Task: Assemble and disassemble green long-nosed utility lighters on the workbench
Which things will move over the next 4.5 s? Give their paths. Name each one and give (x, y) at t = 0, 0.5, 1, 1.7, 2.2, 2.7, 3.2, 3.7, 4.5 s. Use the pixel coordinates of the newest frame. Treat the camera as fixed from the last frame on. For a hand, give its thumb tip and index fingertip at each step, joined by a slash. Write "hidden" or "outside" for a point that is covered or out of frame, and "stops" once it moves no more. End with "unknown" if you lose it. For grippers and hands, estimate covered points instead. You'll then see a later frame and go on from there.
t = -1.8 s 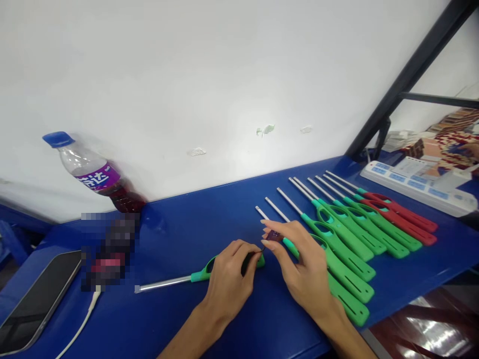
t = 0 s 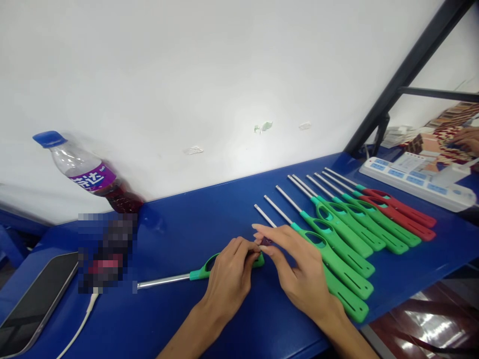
right hand: (269, 244)/(256, 226) (271, 247)/(260, 231) (272, 245)/(265, 228) (274, 243)/(263, 232) (273, 244)/(263, 237) (263, 245)/(265, 241) (271, 247)/(256, 236) (266, 246)/(260, 239) (267, 249)/(256, 229)

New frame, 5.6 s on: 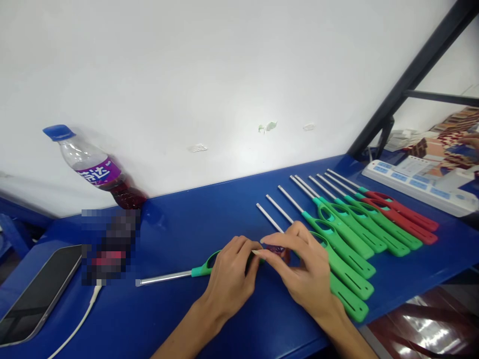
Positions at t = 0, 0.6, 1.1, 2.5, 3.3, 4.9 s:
green long-nosed lighter: (210, 264) (210, 263) (214, 259) (223, 235) (234, 224) (241, 244)
small red and purple screwdriver: (271, 249) (267, 244) (268, 248) (266, 248) (262, 231) (206, 231)
left hand: (257, 252)/(262, 256) (257, 252)/(264, 254) (251, 261)/(265, 264) (246, 255)/(255, 263) (232, 238)/(229, 218) (271, 286)/(270, 240)
right hand: (261, 249)/(262, 243) (276, 246)/(262, 236) (273, 248)/(260, 239) (270, 248)/(260, 244) (274, 243)/(267, 240) (300, 256)/(294, 229)

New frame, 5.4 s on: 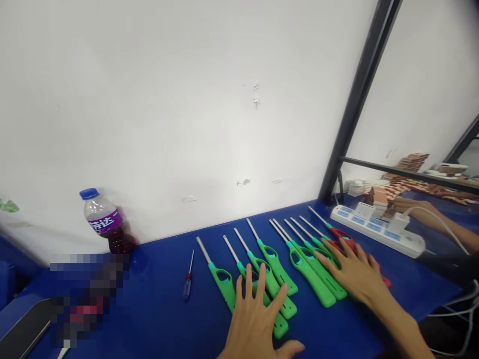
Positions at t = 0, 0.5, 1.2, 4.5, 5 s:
green long-nosed lighter: (222, 282) (222, 282) (222, 282) hidden outside
small red and purple screwdriver: (189, 277) (189, 277) (189, 277) (189, 277) (185, 258)
green long-nosed lighter: (251, 282) (246, 275) (251, 270) stops
left hand: (296, 348)/(287, 285) (261, 318)/(278, 281) (177, 266)/(169, 262) unknown

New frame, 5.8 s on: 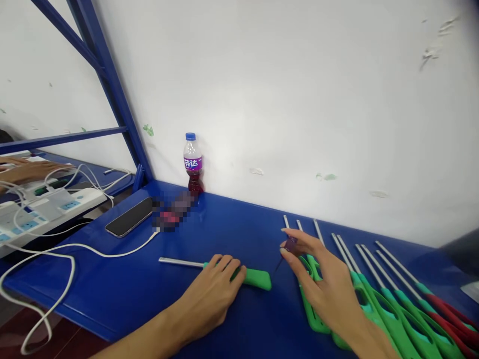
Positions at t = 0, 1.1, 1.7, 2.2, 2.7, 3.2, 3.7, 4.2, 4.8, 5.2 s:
green long-nosed lighter: (225, 272) (243, 265) (240, 267) (238, 269) (239, 270) (240, 271) (238, 269) (243, 269) stops
small red and purple screwdriver: (287, 249) hidden (285, 254) (286, 259) (284, 262) (284, 262) (288, 262) (293, 258) (291, 263) (291, 263)
left hand: (231, 287)/(248, 272) (259, 267)/(256, 258) (255, 274)/(259, 261) (256, 282)/(257, 265) (256, 282)/(258, 266) (256, 281)/(258, 267) stops

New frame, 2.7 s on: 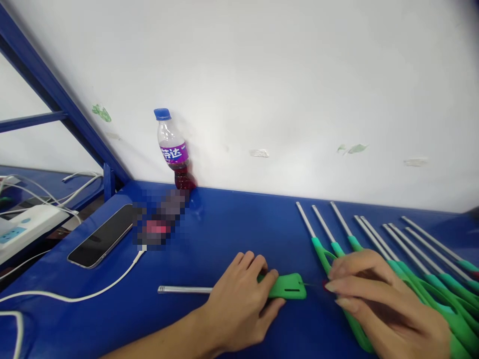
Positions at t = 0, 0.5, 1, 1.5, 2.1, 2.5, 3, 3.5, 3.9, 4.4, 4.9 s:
small red and purple screwdriver: (328, 286) (328, 285) (335, 287) (340, 279) (341, 289) (339, 287) (342, 295) (342, 293) (346, 297) (343, 284) (344, 292)
left hand: (282, 300)/(279, 277) (281, 299)/(279, 278) (281, 297)/(280, 279) (284, 299)/(282, 281) (285, 300)/(284, 282) (285, 301)/(283, 283) (285, 301)/(284, 284) (285, 301)/(284, 285) (285, 300)/(285, 283) (280, 301)/(287, 285) (279, 304)/(286, 287)
right hand: (336, 287)/(327, 284) (341, 287)/(336, 292) (356, 280)/(337, 280) (358, 274)/(343, 267) (361, 288)/(348, 281) (355, 285)/(347, 279) (358, 291)/(351, 290) (357, 293)/(353, 291) (349, 293)/(351, 294) (356, 288)/(361, 270) (352, 297)/(367, 295)

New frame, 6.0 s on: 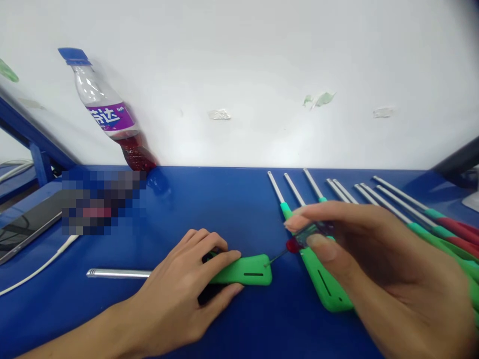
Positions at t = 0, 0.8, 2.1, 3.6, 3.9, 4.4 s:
small red and purple screwdriver: (293, 245) (294, 252) (290, 259) (296, 266) (290, 270) (317, 254)
right hand: (310, 238)/(303, 221) (304, 250)/(297, 233) (294, 258)/(293, 238) (303, 270)/(302, 249) (291, 275)/(298, 267) (311, 247)/(301, 198)

